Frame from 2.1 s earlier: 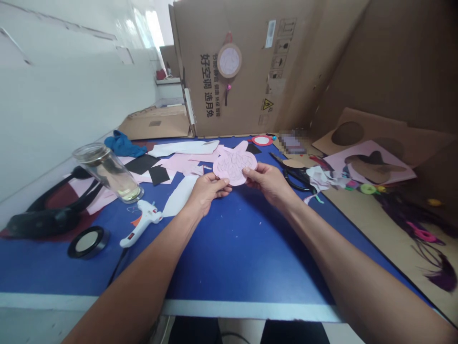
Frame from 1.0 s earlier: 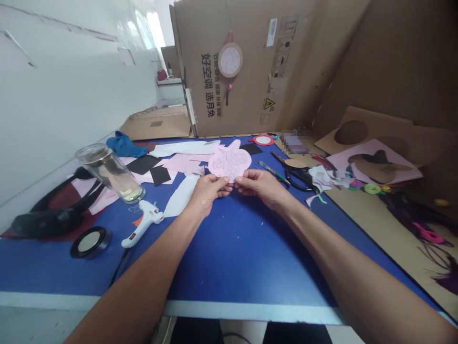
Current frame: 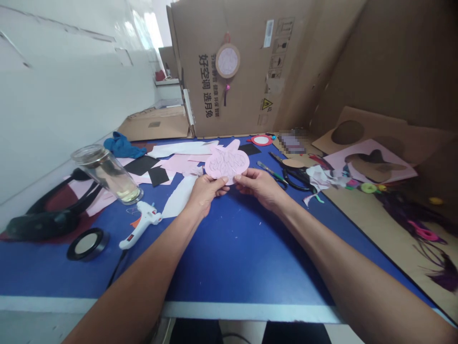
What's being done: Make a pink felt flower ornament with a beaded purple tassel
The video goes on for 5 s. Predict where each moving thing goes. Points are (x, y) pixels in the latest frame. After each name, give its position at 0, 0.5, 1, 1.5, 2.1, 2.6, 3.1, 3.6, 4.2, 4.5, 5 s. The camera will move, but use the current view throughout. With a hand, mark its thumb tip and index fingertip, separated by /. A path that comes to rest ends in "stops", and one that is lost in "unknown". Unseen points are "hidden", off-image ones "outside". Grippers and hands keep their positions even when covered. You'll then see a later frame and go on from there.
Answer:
pink felt flower cutout: (227, 162) (228, 162) (229, 161) (228, 164) (228, 163) (227, 163) (228, 163) (228, 163) (225, 171) (219, 178) (219, 181)
left hand: (230, 178)/(229, 178) (230, 177)/(228, 178) (229, 176)/(228, 177) (232, 176)/(227, 179) (233, 179)/(229, 180) (234, 180)/(229, 180) (232, 181)/(229, 180) (233, 181)/(229, 182) (219, 167)/(213, 170) (217, 166)/(211, 167) (218, 168)/(211, 172)
right hand: (233, 178)/(237, 181) (236, 172)/(237, 179) (234, 175)/(239, 179) (229, 180)/(236, 183) (230, 180)/(236, 182) (229, 180)/(235, 182) (227, 184)/(235, 185) (227, 184)/(234, 185) (226, 191)/(232, 193) (222, 197)/(229, 199) (224, 189)/(227, 186)

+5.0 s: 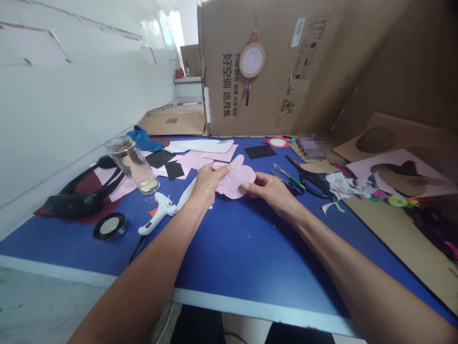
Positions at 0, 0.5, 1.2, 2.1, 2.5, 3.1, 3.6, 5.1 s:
pink felt flower cutout: (235, 179) (237, 183) (241, 178) (245, 165) (245, 165) (245, 164) (246, 163) (245, 171)
left hand: (235, 165)/(228, 169) (237, 171)/(232, 172) (240, 171)/(238, 173) (246, 175)/(241, 177) (246, 176)/(241, 178) (246, 180)/(244, 180) (247, 178)/(244, 177) (245, 170)/(239, 169)
right hand: (240, 187)/(242, 184) (243, 183)/(249, 185) (248, 178)/(252, 180) (246, 178)/(250, 181) (247, 178)/(250, 182) (247, 177)/(250, 180) (247, 177)/(250, 181) (251, 174)/(251, 175)

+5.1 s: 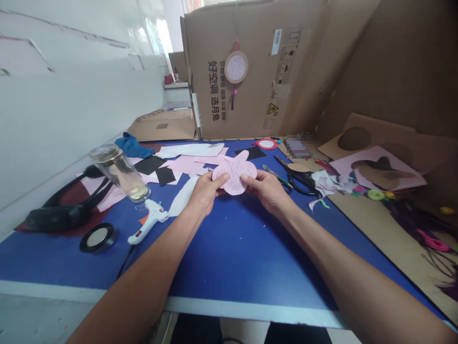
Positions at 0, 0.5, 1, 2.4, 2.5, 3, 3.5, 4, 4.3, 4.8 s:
pink felt flower cutout: (234, 174) (230, 183) (235, 193) (236, 194) (236, 194) (237, 195) (242, 191) (231, 181) (233, 178) (235, 174)
left hand: (233, 173)/(229, 172) (224, 167)/(217, 174) (236, 176)/(228, 183) (234, 174)/(226, 182) (235, 174)/(227, 182) (238, 180)/(232, 184) (240, 185)/(238, 184) (229, 175)/(227, 174) (230, 175)/(229, 174) (232, 179)/(231, 178)
right hand: (239, 177)/(241, 178) (233, 184)/(236, 184) (237, 179)/(239, 181) (236, 180)/(238, 183) (236, 180)/(238, 182) (239, 176)/(244, 180) (246, 170)/(249, 176) (240, 173)/(242, 180) (241, 174)/(247, 180) (244, 172)/(249, 178)

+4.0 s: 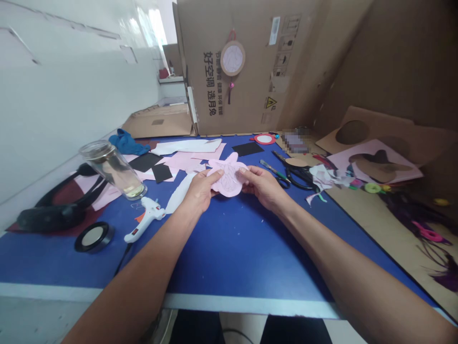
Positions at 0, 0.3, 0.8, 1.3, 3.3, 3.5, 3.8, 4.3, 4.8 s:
pink felt flower cutout: (228, 177) (229, 174) (233, 170) (236, 170) (249, 176) (247, 177) (248, 178) (244, 187) (244, 195)
purple tassel with yellow bead: hidden hidden hidden hidden (409, 201) (400, 198) (388, 193) (430, 178) (411, 142)
left hand: (226, 171)/(224, 170) (227, 171)/(226, 170) (229, 175)/(228, 174) (228, 174)/(227, 172) (233, 181)/(230, 177) (234, 181)/(231, 176) (236, 183)/(233, 179) (235, 187)/(232, 186) (226, 187)/(222, 190)
right hand: (237, 169)/(240, 175) (238, 170)/(244, 176) (241, 167)/(246, 174) (241, 167)/(246, 172) (418, 201)/(422, 208) unknown

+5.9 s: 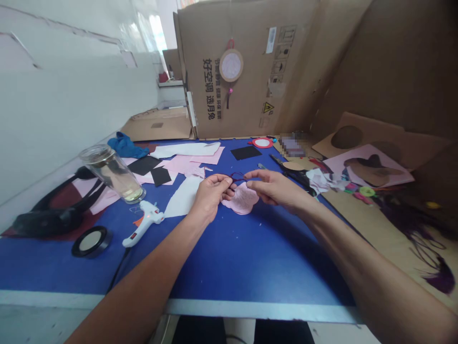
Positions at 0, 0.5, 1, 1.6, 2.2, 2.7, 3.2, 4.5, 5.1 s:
purple tassel with yellow bead: (248, 182) (267, 176) (346, 167) (254, 181) (264, 189) (257, 182) (243, 186) (243, 193) (233, 198)
left hand: (235, 177)/(230, 181) (221, 172)/(219, 176) (223, 171)/(220, 174) (234, 177)/(230, 178) (255, 188)/(249, 176) (250, 184)/(244, 191) (248, 182)/(243, 187) (251, 189)/(246, 196) (244, 182)/(240, 186)
right hand: (244, 186)/(245, 182) (268, 172)/(269, 176) (343, 150)/(342, 154) (243, 172)/(248, 177) (262, 184)/(268, 190) (259, 163)/(250, 181) (248, 173)/(247, 179) (243, 186)/(248, 191) (250, 182)/(245, 174)

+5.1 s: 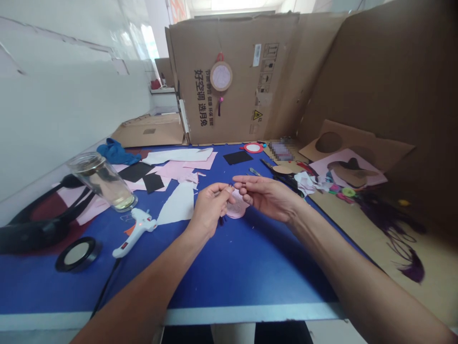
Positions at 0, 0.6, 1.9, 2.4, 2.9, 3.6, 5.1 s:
purple tassel with yellow bead: (226, 203) (229, 202) (230, 197) (230, 197) (224, 195) (223, 191) (217, 190)
red and white round ornament: (253, 147) (253, 147) (253, 147) (253, 147) (251, 145) hidden (242, 157)
left hand: (236, 187)/(232, 191) (237, 189)/(235, 192) (231, 186)/(229, 187) (233, 186)/(231, 189) (226, 183)/(224, 185) (225, 182)/(227, 187) (218, 176)/(218, 179)
right hand: (242, 187)/(237, 179) (233, 186)/(229, 174) (230, 191)/(231, 186) (229, 189)/(229, 186) (261, 151)/(259, 148) unknown

